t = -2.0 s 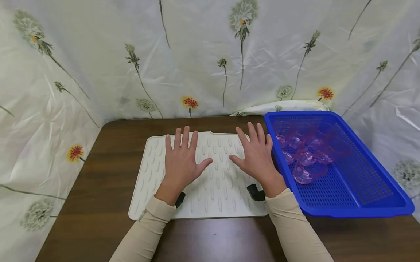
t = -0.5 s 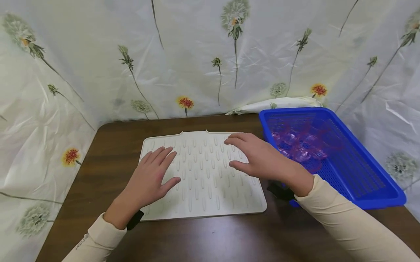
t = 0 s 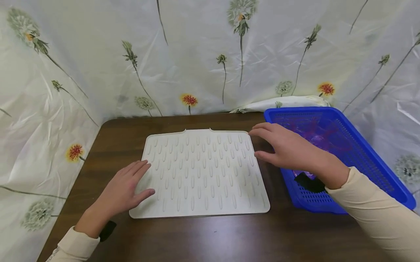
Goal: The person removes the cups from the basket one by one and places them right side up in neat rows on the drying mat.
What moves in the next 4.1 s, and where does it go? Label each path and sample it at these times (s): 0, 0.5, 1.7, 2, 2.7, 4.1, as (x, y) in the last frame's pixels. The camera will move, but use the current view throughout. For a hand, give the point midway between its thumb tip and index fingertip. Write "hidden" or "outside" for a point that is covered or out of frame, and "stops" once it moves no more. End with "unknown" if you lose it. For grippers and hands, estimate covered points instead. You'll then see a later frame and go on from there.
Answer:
clear pink cup: (309, 167) (309, 167) (309, 167) (309, 167) (306, 167) (326, 150)
left hand: (162, 176) (153, 197) (153, 197) unknown
right hand: (259, 144) (283, 141) (326, 156) (323, 161) (309, 163) (329, 143)

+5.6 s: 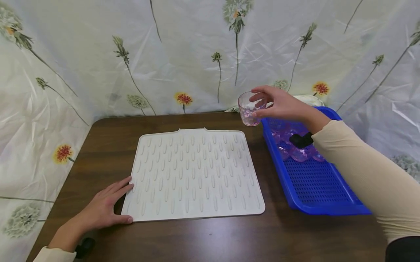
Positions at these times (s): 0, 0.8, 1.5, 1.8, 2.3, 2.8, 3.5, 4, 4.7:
clear pink cup: (251, 109) (209, 120) (183, 132) (174, 131) (166, 135) (161, 137) (154, 140) stops
right hand: (258, 103) (217, 114) (192, 127) (184, 127) (176, 131) (172, 132) (165, 136) (164, 138) (175, 126)

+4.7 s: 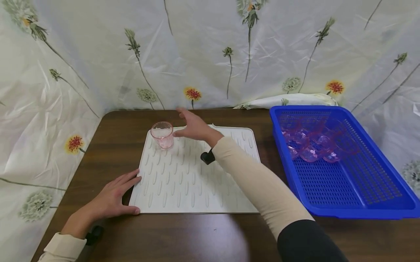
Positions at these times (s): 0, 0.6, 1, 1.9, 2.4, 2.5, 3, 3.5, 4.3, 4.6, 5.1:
clear pink cup: (313, 149) (313, 149) (313, 149) (313, 149) (313, 149) (313, 149) (313, 149) (313, 149) (319, 159) stops
right hand: (184, 121) (215, 104) (225, 111) (296, 120) (336, 126) (337, 127) (326, 138) (322, 143) (321, 155) (322, 156) (324, 157)

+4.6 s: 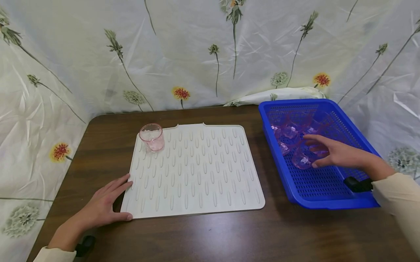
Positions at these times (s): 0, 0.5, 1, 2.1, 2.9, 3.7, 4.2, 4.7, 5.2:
clear pink cup: (308, 154) (308, 154) (308, 154) (320, 131) (283, 97) (216, 110) (190, 125) (182, 133) (183, 134)
right hand: (311, 149) (313, 151) (312, 151) (328, 124) (290, 92) (223, 106) (197, 121) (189, 129) (190, 129)

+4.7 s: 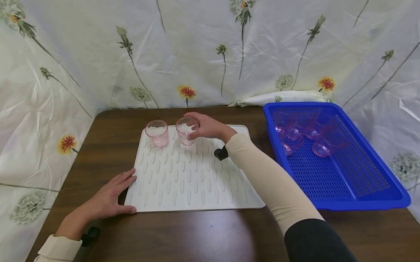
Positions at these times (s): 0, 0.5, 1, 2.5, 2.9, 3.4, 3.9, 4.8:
right hand: (194, 127) (195, 128) (193, 128) (190, 130) (194, 127) (217, 116) (254, 110) (317, 122)

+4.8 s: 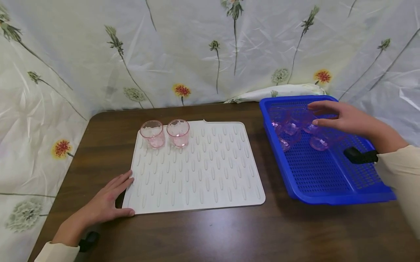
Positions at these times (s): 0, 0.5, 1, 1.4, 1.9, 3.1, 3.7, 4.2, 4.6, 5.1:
clear pink cup: (288, 138) (288, 138) (288, 138) (288, 138) (288, 138) (288, 139) (291, 133) (292, 111) (275, 106) (224, 105)
right hand: (313, 116) (311, 123) (302, 128) (297, 130) (291, 133) (292, 137) (296, 129) (297, 106) (277, 101) (230, 102)

